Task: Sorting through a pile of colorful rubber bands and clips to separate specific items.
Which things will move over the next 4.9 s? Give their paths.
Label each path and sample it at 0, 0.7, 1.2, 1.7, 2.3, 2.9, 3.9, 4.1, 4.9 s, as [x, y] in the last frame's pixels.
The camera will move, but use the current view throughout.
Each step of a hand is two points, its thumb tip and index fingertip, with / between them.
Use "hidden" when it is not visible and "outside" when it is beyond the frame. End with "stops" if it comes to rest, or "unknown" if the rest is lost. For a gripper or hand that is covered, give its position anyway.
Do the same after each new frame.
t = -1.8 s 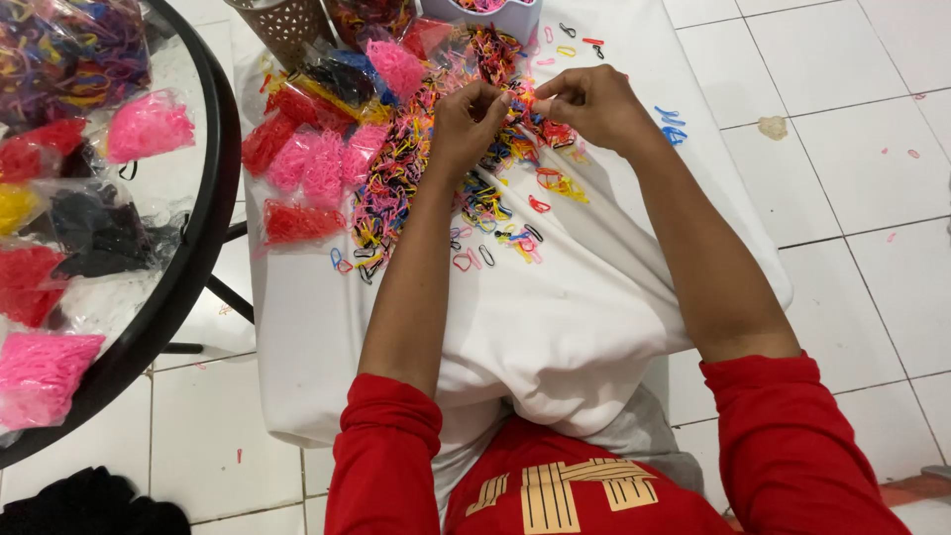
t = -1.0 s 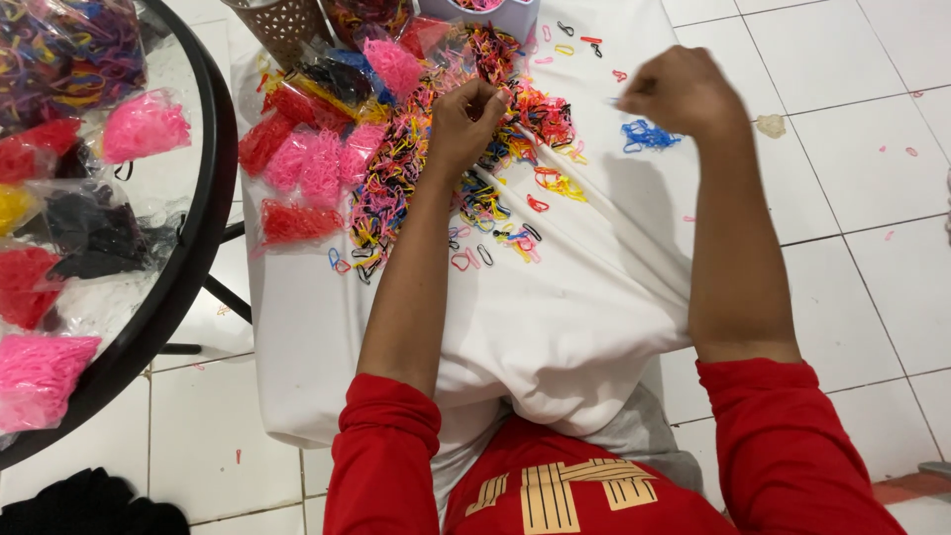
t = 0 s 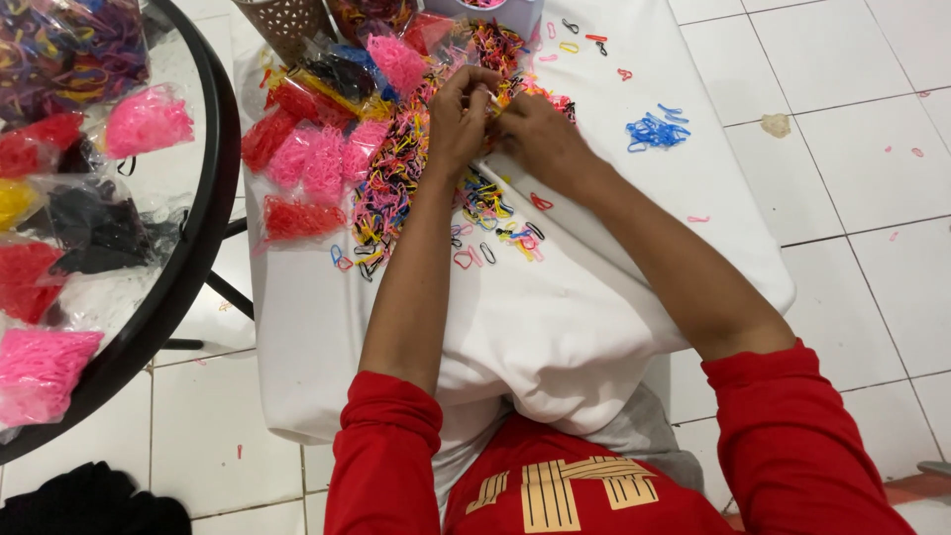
small clump of mixed rubber bands: [498, 108] [527, 91] [534, 86] [535, 96] hidden hidden hidden hidden hidden
left hand: [480, 88]/[498, 82] [519, 98]/[519, 90] [499, 100]/[518, 88] [520, 98]/[519, 96] [512, 88]/[513, 96] [518, 90]/[518, 99] [536, 128]/[529, 103] [527, 120]/[527, 111] [531, 108]/[523, 100]
right hand: [497, 141]/[492, 132] [532, 100]/[526, 93] [541, 90]/[526, 78] [533, 96]/[528, 87] [532, 91]/[539, 96] [525, 94]/[529, 97] [539, 92]/[552, 98] [545, 99]/[545, 99] [522, 110]/[525, 93]

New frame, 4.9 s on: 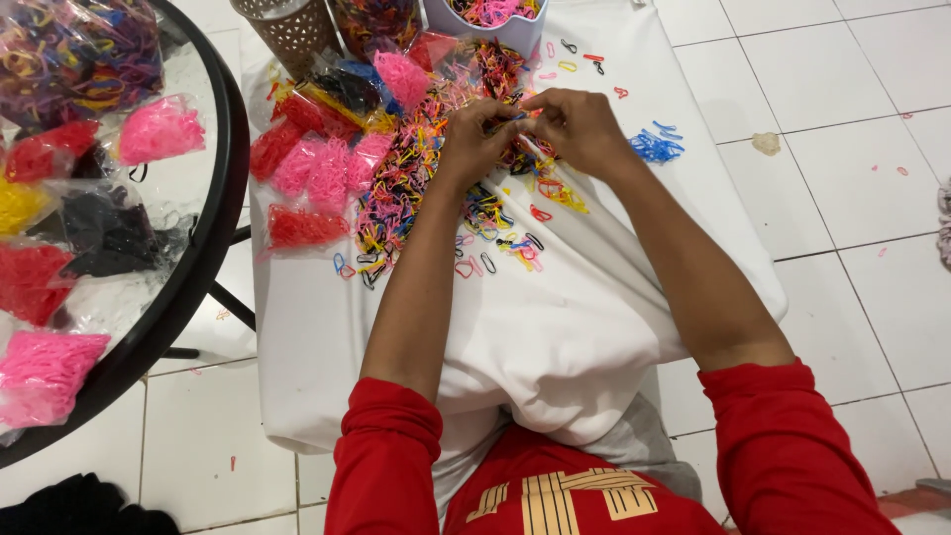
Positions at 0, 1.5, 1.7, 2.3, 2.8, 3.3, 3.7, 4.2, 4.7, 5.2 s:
blue rubber band: [523, 114] [515, 108] [531, 95] [622, 103] hidden hidden hidden hidden hidden hidden
left hand: [530, 123]/[522, 115] [530, 132]/[519, 77] [528, 131]/[519, 80] [523, 110]/[498, 129] [529, 129]/[522, 107] [509, 120]/[519, 112] [526, 114]/[526, 102] [508, 105]/[517, 89] [522, 109]/[521, 103] [521, 111]/[524, 104]
right hand: [521, 125]/[524, 109] [521, 117]/[525, 119] [531, 97]/[537, 99] [620, 96]/[626, 105] [557, 127]/[555, 120] [539, 113]/[542, 113] [534, 112]/[530, 117] [537, 109]/[532, 110] [530, 112]/[522, 114] [515, 117]/[518, 105]

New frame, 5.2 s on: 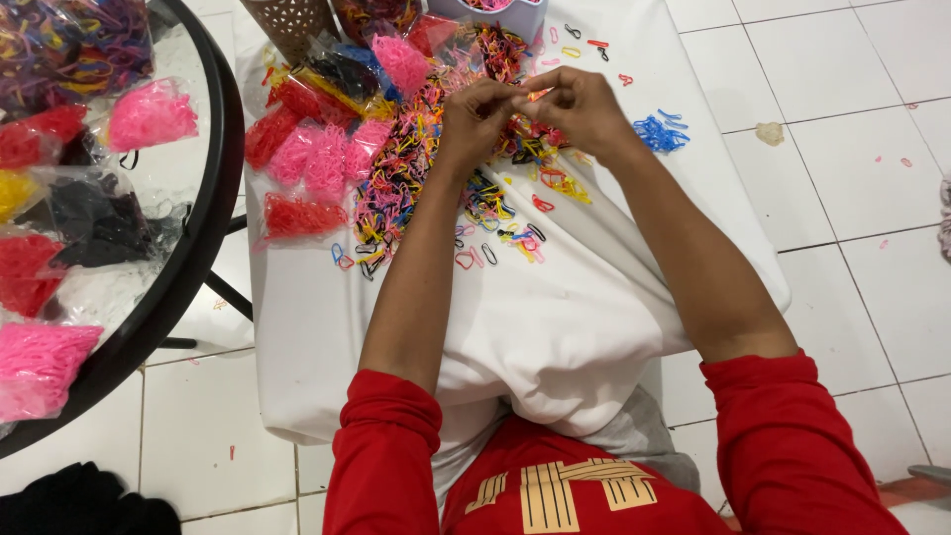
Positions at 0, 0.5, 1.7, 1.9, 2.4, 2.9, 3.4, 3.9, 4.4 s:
blue rubber band: hidden hidden hidden [518, 109] [547, 96] [630, 124] hidden hidden hidden
left hand: [523, 100]/[527, 92] [526, 111]/[523, 109] [518, 122]/[506, 122] [517, 124]/[511, 123] [538, 119]/[525, 120] [525, 99]/[520, 100] [513, 93]/[514, 86] [521, 95]/[520, 101] [519, 94]/[519, 97]
right hand: [517, 106]/[520, 94] [548, 84]/[551, 85] [520, 114]/[516, 104] [525, 109]/[530, 110] [549, 86]/[549, 91] [634, 111]/[670, 131] [527, 177]/[538, 158] [545, 111]/[541, 110] [536, 119]/[532, 118]

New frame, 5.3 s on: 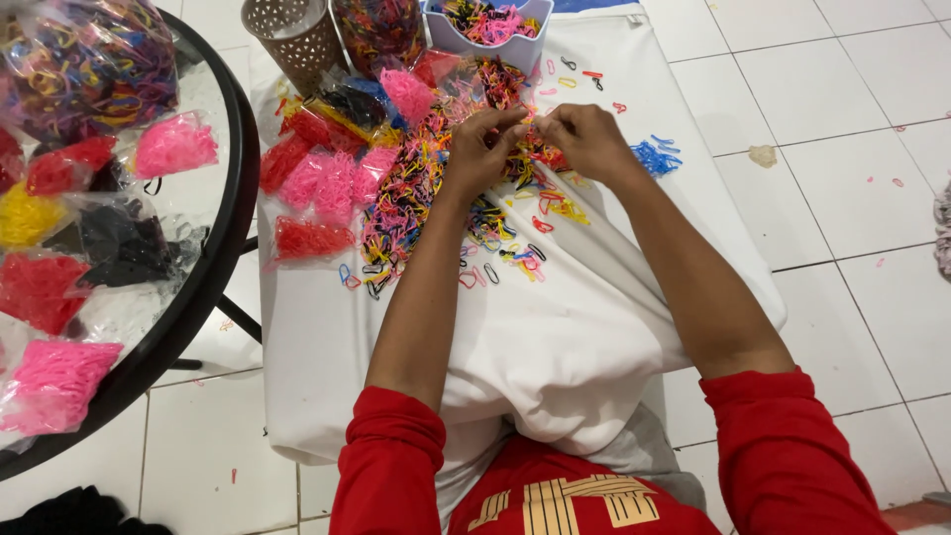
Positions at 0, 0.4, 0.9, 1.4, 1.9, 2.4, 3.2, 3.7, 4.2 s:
blue rubber band: hidden hidden [528, 123] [531, 121] [551, 116] [649, 181] stops
left hand: [526, 126]/[531, 114] [523, 126]/[521, 127] [522, 125]/[523, 130] [526, 131]/[529, 127] [525, 131]/[526, 125] [539, 202]/[541, 147] [505, 139]/[517, 118] [505, 159]/[525, 114] [511, 122]/[520, 125]
right hand: [539, 123]/[540, 133] [535, 110]/[541, 141] [531, 124]/[540, 132] [530, 122]/[540, 133] [554, 106]/[566, 113] [641, 132]/[683, 131] [526, 133]/[527, 126] [507, 150]/[498, 136] [534, 160]/[539, 150]

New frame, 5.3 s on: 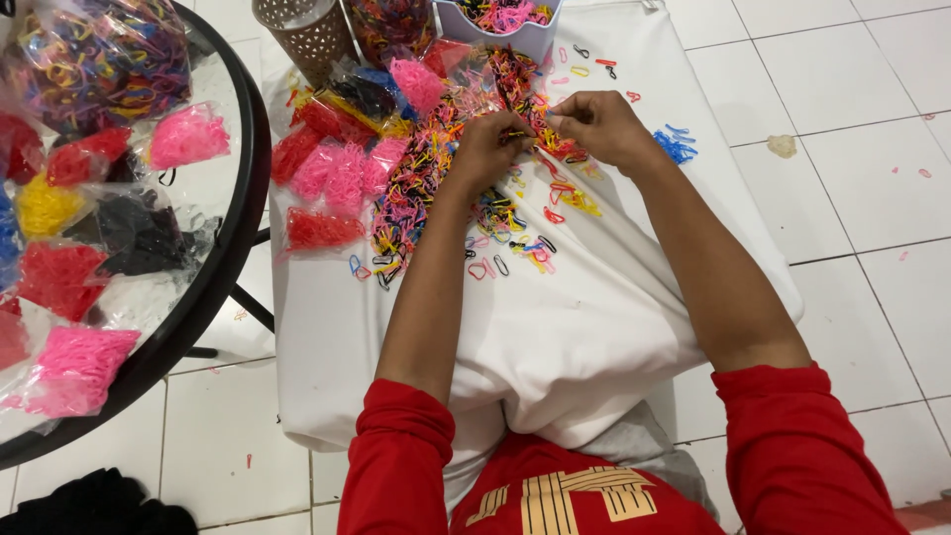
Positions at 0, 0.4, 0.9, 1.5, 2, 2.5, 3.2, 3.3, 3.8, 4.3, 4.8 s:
small clump of mixed rubber bands: hidden hidden hidden [508, 125] [543, 109] [549, 114] hidden hidden hidden hidden hidden
blue rubber band: hidden hidden hidden hidden hidden [539, 115] [528, 110] [529, 110] [533, 117] [531, 123] [638, 113]
left hand: [531, 144]/[535, 137] [532, 132]/[530, 128] [521, 107]/[531, 123] [497, 93]/[515, 100] [531, 119]/[527, 108] [532, 119]/[535, 110] [530, 115]/[529, 112] [530, 115]/[529, 113] [537, 123]/[534, 123] [538, 131]/[539, 131] [543, 130]/[542, 125]
right hand: [548, 121]/[553, 122] [596, 116]/[598, 115] [656, 110]/[656, 111] [512, 153]/[509, 144] [546, 114]/[540, 113] [539, 128]/[531, 125] [551, 115]/[537, 106] [544, 119]/[537, 107] [538, 111]/[541, 109] [531, 126]/[534, 118] [627, 100]/[639, 103]

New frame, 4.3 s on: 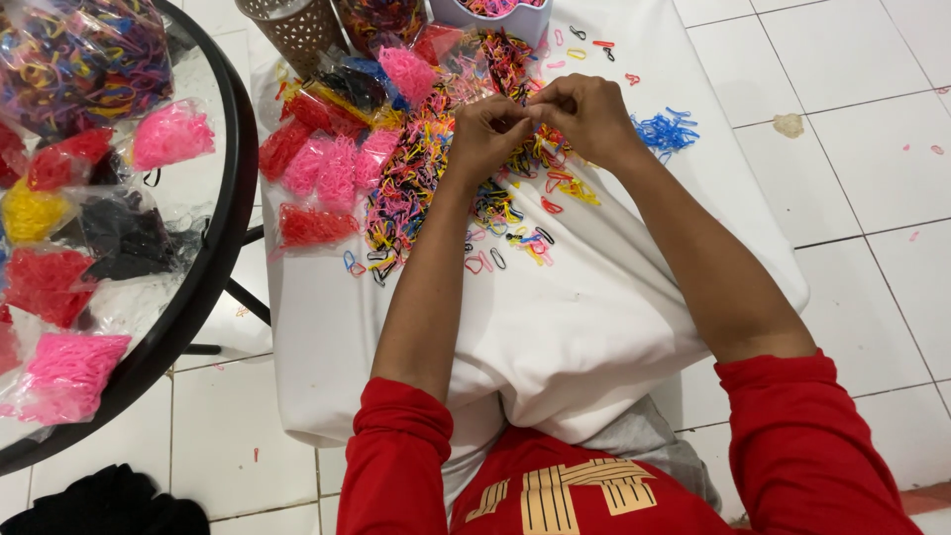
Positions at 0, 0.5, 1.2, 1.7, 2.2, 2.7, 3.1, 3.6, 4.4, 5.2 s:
blue rubber band: [528, 108] [639, 94] hidden hidden hidden hidden hidden hidden hidden hidden
small clump of mixed rubber bands: hidden hidden hidden [518, 113] [538, 98] [539, 103] [542, 99] hidden hidden hidden
left hand: [535, 117]/[536, 117] [540, 116]/[539, 110] [530, 102]/[529, 110] [517, 93]/[522, 101] [525, 96]/[530, 88] [534, 110]/[535, 101] [524, 101]/[528, 95] [521, 96]/[524, 88] [541, 162]/[538, 136] [534, 129]/[531, 127]
right hand: [528, 112]/[530, 103] [628, 81]/[640, 84] [597, 94]/[596, 96] [521, 145]/[525, 133] [546, 100]/[538, 100] [545, 96]/[531, 84] [559, 88]/[545, 69] [554, 114]/[554, 112] [556, 116]/[563, 115] [565, 108]/[546, 104]

